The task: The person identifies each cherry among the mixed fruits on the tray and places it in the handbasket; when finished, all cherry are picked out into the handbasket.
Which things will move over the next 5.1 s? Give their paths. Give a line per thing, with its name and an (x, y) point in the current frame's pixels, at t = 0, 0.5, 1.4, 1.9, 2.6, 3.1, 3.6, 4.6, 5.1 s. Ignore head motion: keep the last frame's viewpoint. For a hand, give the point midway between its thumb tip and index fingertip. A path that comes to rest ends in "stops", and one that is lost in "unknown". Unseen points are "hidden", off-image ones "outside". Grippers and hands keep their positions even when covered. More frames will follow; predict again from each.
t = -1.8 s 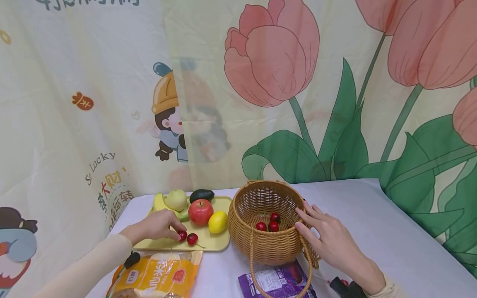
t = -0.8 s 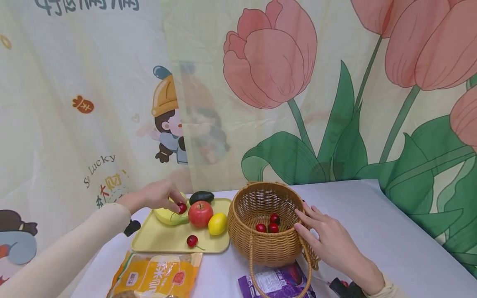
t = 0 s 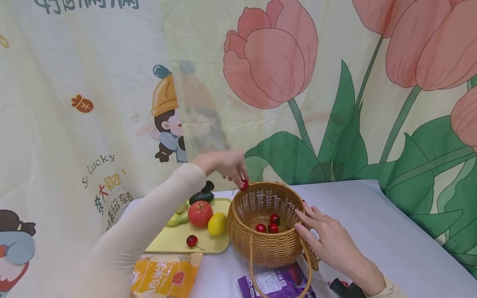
red cherry: (244, 185) (270, 198) (278, 221) (280, 230) stops
left hand: (244, 186) (273, 199) (279, 222) (280, 221) (279, 222) (279, 214) (264, 192) (184, 233) (190, 240)

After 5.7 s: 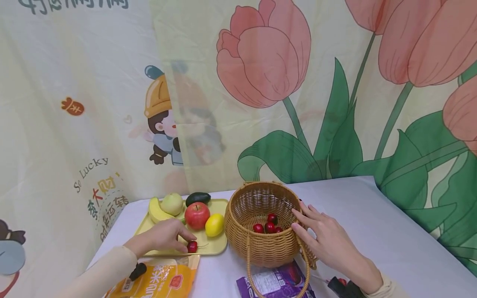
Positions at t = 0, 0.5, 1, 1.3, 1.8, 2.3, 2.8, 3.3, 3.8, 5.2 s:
red cherry with green stem: (192, 247) (194, 247) (196, 247) (195, 244) (192, 227) (206, 194) (247, 180) (273, 199) (281, 207) (282, 226)
left hand: (191, 247) (192, 250) (195, 250) (195, 246) (191, 228) (203, 195) (245, 182) (272, 200) (280, 207) (280, 210)

